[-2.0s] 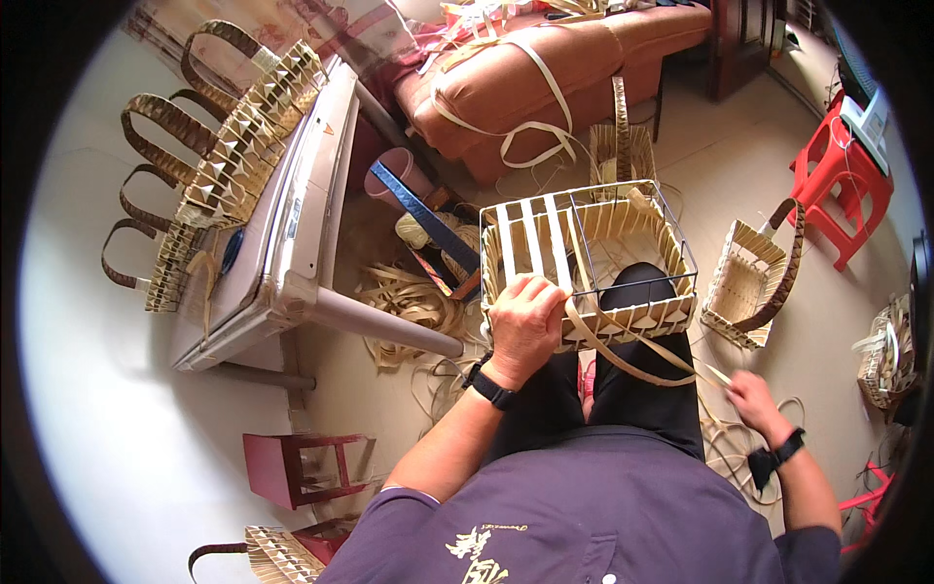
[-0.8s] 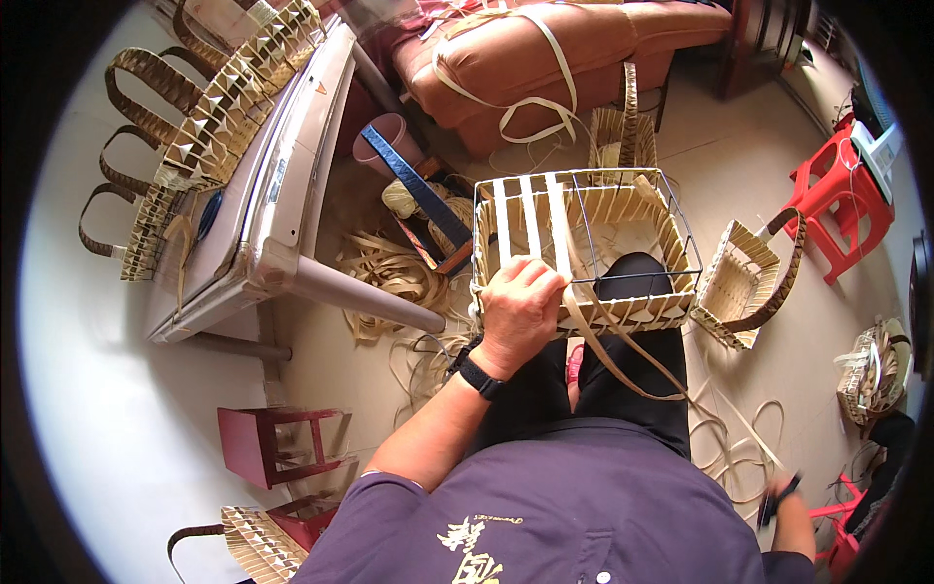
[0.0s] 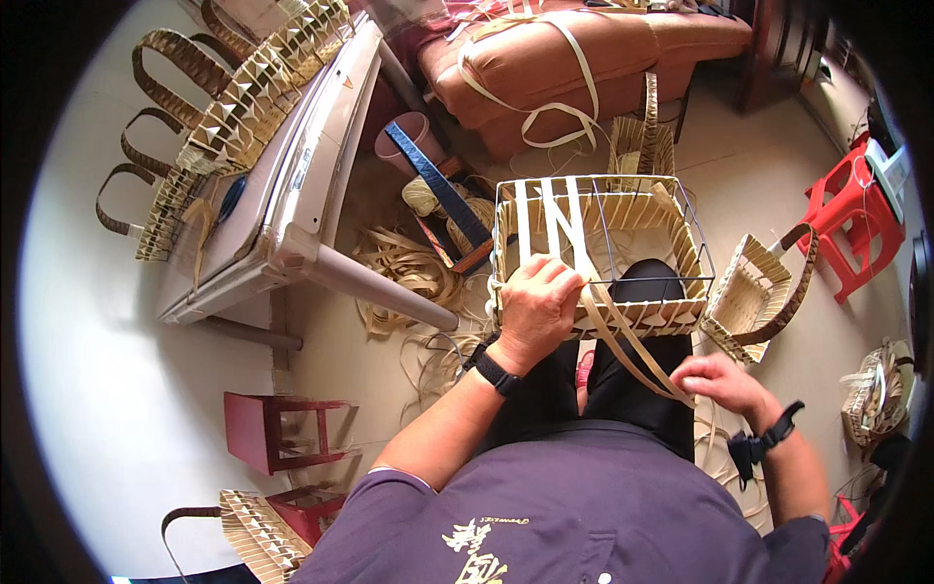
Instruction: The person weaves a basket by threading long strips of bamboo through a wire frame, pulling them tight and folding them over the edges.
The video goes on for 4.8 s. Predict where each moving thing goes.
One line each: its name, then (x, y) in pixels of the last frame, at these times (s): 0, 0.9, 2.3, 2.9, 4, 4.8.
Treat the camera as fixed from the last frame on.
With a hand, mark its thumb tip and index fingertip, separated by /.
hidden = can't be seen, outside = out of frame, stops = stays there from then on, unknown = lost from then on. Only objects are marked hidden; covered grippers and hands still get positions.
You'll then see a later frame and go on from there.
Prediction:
long bamboo strip: (625, 358) (640, 358) (610, 218) (579, 217) (600, 298) (660, 349)
left hand: (590, 301)/(590, 300) (601, 300)/(601, 299) (615, 308)/(611, 305) (611, 305)/(604, 300) (592, 297)/(594, 290) (602, 301)/(608, 299)
right hand: (693, 394)/(683, 391) (755, 444)/(744, 447) (649, 215)/(650, 215) (650, 337)/(636, 299) (625, 294)/(626, 321) (738, 476)/(741, 477)

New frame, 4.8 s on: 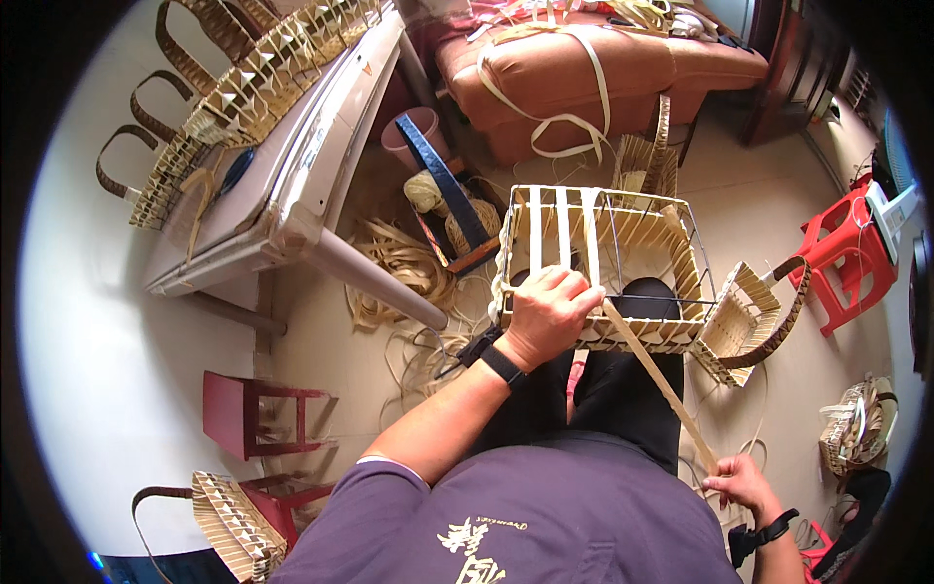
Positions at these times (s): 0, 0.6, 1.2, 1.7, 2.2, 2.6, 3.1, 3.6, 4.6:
long bamboo strip: (649, 365) (641, 346) (663, 390) (627, 336) (674, 382) (637, 385) (616, 341) (620, 347) (620, 334)
right hand: (716, 495)/(719, 496) (689, 365)/(686, 355) (756, 483)/(757, 488) (658, 364)/(659, 361) (751, 513)/(755, 518) (749, 474)/(752, 476) (710, 405)/(710, 411) (724, 423)/(725, 420) (706, 406)/(702, 398)

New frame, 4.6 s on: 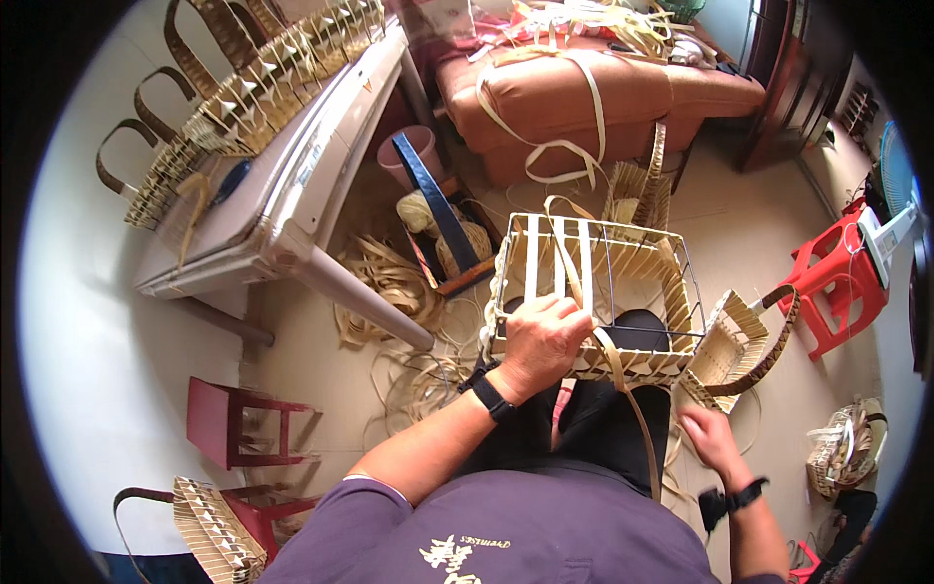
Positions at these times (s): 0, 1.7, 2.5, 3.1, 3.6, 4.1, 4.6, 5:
long bamboo strip: (613, 362) (610, 375) (637, 394) (606, 353) (643, 390) (611, 358) (594, 373) (602, 371)
right hand: (696, 436)/(692, 428) (720, 470)/(719, 464) (746, 575)/(750, 571) (629, 388)/(626, 390) (732, 580)/(737, 573) (637, 398)/(636, 395) (695, 568)/(696, 568) (698, 475)/(696, 466)

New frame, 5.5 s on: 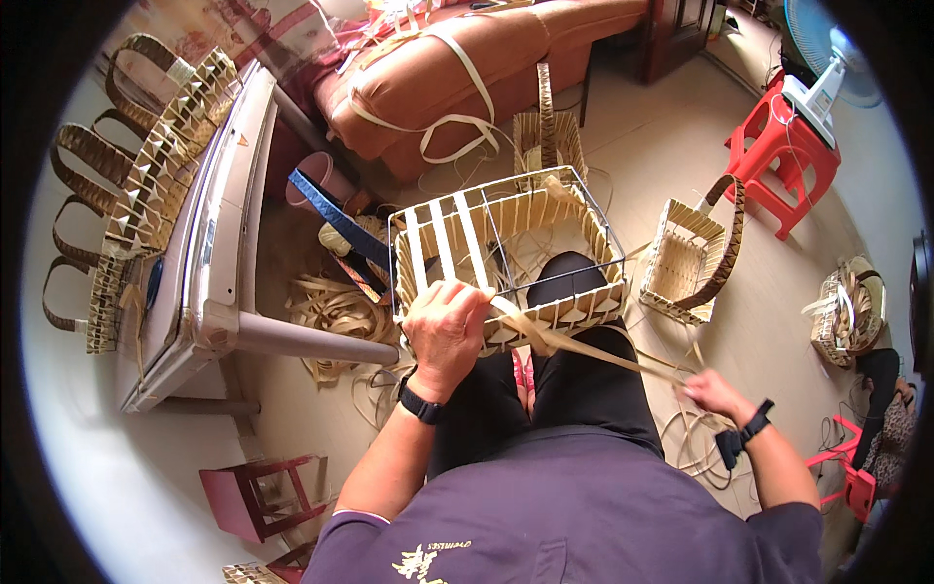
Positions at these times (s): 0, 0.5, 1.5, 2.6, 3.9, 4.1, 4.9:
wire-frame basket, partly woven: (508, 260) (498, 263) (478, 272) (479, 267) (480, 272) (475, 271) (489, 268)
long bamboo strip: (547, 339) (533, 317) (518, 231) (525, 326) (552, 317) (561, 316) (560, 311)
left hand: (492, 319)/(487, 320) (510, 310)/(503, 311) (506, 312)/(500, 312) (513, 317)/(509, 307) (511, 315)/(508, 311) (507, 317)/(503, 317) (516, 319)/(510, 321)
right hand: (695, 409)/(695, 411) (569, 361)/(547, 332) (575, 245)/(569, 253) (572, 380)/(574, 368) (543, 367)/(541, 365) (583, 332)/(592, 314) (733, 85)/(733, 86)

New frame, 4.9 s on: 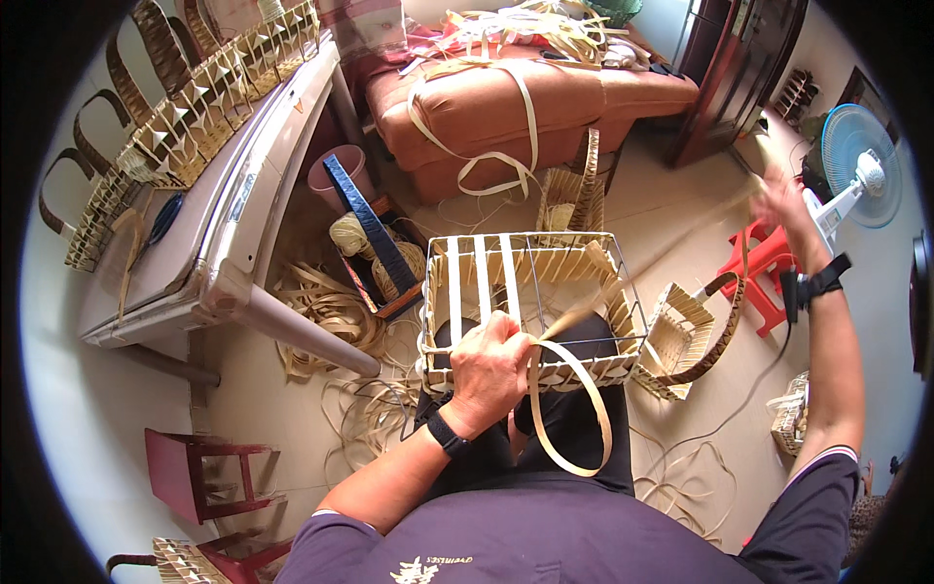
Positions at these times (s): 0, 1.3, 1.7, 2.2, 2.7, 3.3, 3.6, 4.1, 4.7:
long bamboo strip: (578, 365) (568, 395) (567, 385) (588, 387) (575, 389) (568, 373) (544, 380) (604, 400) (556, 379)
right hand: (774, 200)/(773, 200) (628, 423)/(639, 401) (587, 422)/(598, 417) (671, 452)/(670, 445) (668, 442)/(666, 441) (607, 420)/(604, 406) (559, 427)/(562, 421) (757, 546)/(759, 543) (570, 415)/(566, 412)

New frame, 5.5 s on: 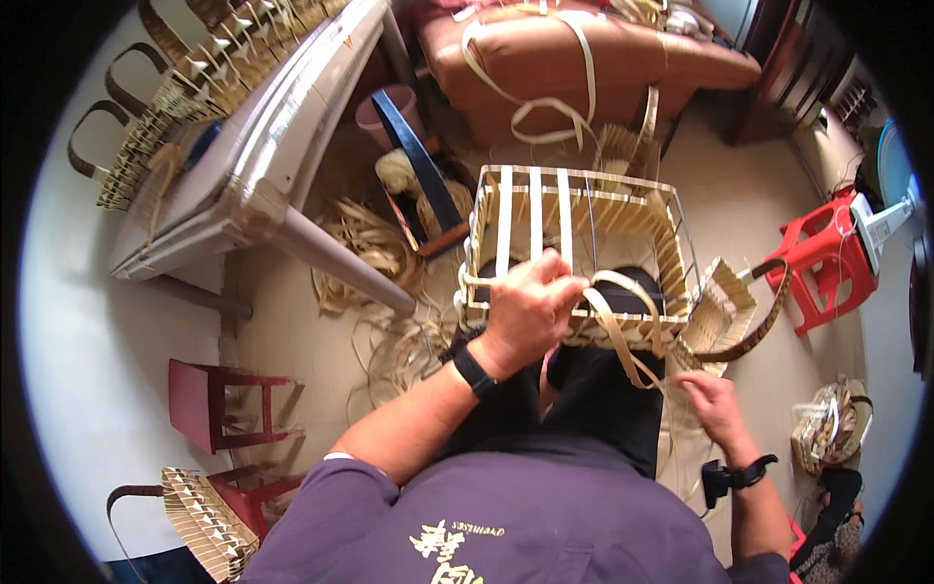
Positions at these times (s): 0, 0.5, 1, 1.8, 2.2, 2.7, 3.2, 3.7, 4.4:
wire-frame basket, partly woven: (575, 254) (576, 255) (582, 257) (581, 262) (591, 255) (594, 259) (590, 257) (579, 256) (581, 255)
long bamboo strip: (614, 333) (623, 341) (621, 347) (629, 358) (612, 332) (626, 351) (616, 338) (636, 353) (609, 340)
right hand: (697, 391)/(687, 384) (724, 437)/(720, 435) (725, 441)/(725, 439) (763, 559)/(766, 556) (650, 373)/(645, 361) (740, 512)/(746, 512) (681, 374)/(672, 362) (743, 534)/(745, 532) (662, 405)/(652, 388)

